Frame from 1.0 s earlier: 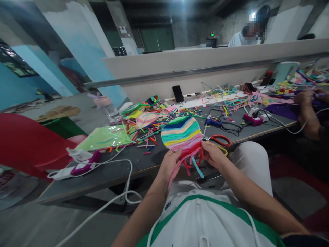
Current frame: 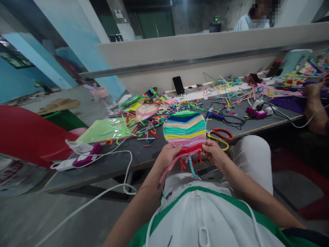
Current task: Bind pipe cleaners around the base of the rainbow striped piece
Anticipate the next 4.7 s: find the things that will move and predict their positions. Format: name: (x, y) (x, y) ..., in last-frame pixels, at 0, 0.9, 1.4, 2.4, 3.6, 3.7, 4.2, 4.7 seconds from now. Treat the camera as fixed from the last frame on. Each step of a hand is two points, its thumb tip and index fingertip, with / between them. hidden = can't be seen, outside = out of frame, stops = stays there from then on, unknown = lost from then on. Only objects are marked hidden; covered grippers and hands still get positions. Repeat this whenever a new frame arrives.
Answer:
rainbow striped pipe-cleaner piece: (185, 132) (184, 140) (186, 139) (188, 138) (192, 137) stops
pink pipe cleaner: (172, 163) (170, 153) hidden hidden (168, 156) (167, 157) (167, 157) (190, 156)
left hand: (184, 145)/(188, 142) (176, 144)/(177, 151) (189, 159)/(186, 161) (185, 156)/(183, 158) (197, 156)/(199, 155) (197, 157)/(199, 154) (199, 154)/(199, 156) (188, 151)/(189, 151)
right hand: (202, 146)/(201, 145) (194, 153)/(196, 157) (196, 152)/(198, 155) (197, 153)/(199, 155) (201, 149)/(201, 154) stops

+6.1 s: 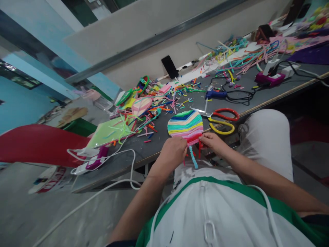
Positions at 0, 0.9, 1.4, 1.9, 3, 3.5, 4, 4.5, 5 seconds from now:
pink pipe cleaner: hidden hidden hidden hidden (172, 148) (174, 151) (169, 152) (172, 154) (178, 155)
right hand: (198, 137)/(202, 143) (198, 138)/(202, 143) (200, 139)/(200, 142) (194, 142)/(195, 144) (189, 145)/(192, 147) (190, 143)/(192, 146) (191, 140)/(193, 144) (192, 150)/(190, 145) (194, 146)/(195, 147)

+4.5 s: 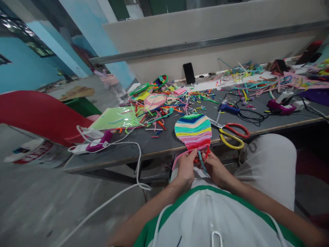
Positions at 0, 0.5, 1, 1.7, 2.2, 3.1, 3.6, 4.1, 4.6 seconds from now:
rainbow striped pipe-cleaner piece: (194, 131) (194, 133) (188, 136) (187, 136) (187, 137) (187, 136) (188, 135) (187, 136) (190, 131)
pink pipe cleaner: (180, 155) (186, 158) (183, 162) (181, 162) (189, 162) (185, 163) (193, 156) (191, 156) (201, 146)
left hand: (197, 149)/(200, 153) (203, 154)/(205, 159) (200, 156)/(201, 160) (198, 157)/(199, 160) (181, 163)/(180, 159) (190, 162)/(191, 161) (187, 158)/(189, 160) (198, 157)/(198, 154) (201, 151)/(199, 151)

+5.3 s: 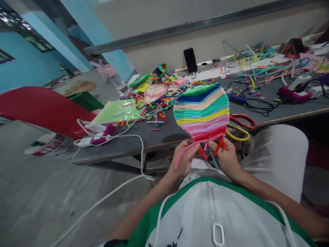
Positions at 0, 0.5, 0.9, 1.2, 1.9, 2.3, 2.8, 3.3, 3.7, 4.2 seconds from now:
rainbow striped pipe-cleaner piece: (202, 113) (200, 117) (201, 117) (200, 119) (203, 120) (203, 120) (191, 123) (195, 121) (199, 119) (197, 121)
pink pipe cleaner: (186, 149) (187, 150) (187, 150) (187, 150) (190, 146) (195, 140) (211, 136) (192, 151) stops
left hand: (199, 145)/(199, 143) (200, 146)/(198, 145) (199, 146)/(198, 146) (199, 148)/(199, 146) (200, 151)/(201, 143) (200, 145)/(202, 141) (201, 143)/(201, 149) (200, 154)/(199, 143) (190, 145)/(196, 144) (198, 147)/(194, 151)

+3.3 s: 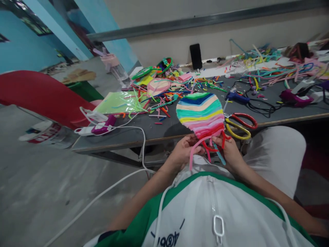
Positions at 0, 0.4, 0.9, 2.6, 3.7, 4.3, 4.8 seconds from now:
rainbow striped pipe-cleaner piece: (201, 117) (204, 115) (202, 117) (197, 122) (201, 124) stops
pink pipe cleaner: (195, 145) (194, 147) (194, 145) (194, 150) (193, 153) (192, 153) (197, 146)
left hand: (204, 149)/(203, 138) (194, 140)/(200, 139) (202, 142)/(197, 146) (202, 139)/(198, 146) (202, 145)/(200, 149) (200, 148)/(200, 149) (199, 147)/(200, 146)
right hand: (213, 139)/(213, 138) (213, 141)/(215, 143) (211, 141)/(214, 144) (310, 107)/(272, 111) (207, 143)/(207, 145) (204, 144)/(205, 144) (204, 144)/(206, 145)

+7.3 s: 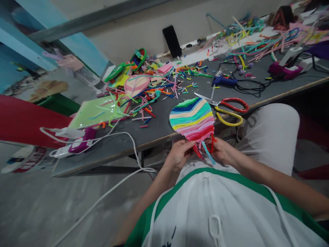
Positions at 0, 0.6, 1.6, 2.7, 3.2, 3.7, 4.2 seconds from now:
left hand: (196, 142)/(196, 143) (195, 143)/(193, 144) (195, 144)/(192, 147) (192, 143)/(192, 146) (193, 144)/(192, 147) (187, 142)/(191, 146) (195, 147)/(196, 148)
right hand: (201, 140)/(199, 140) (202, 146)/(202, 147) (197, 143)/(196, 145) (212, 132)/(214, 134) (200, 140)/(201, 144) (201, 141)/(203, 144) (200, 142)/(201, 143)

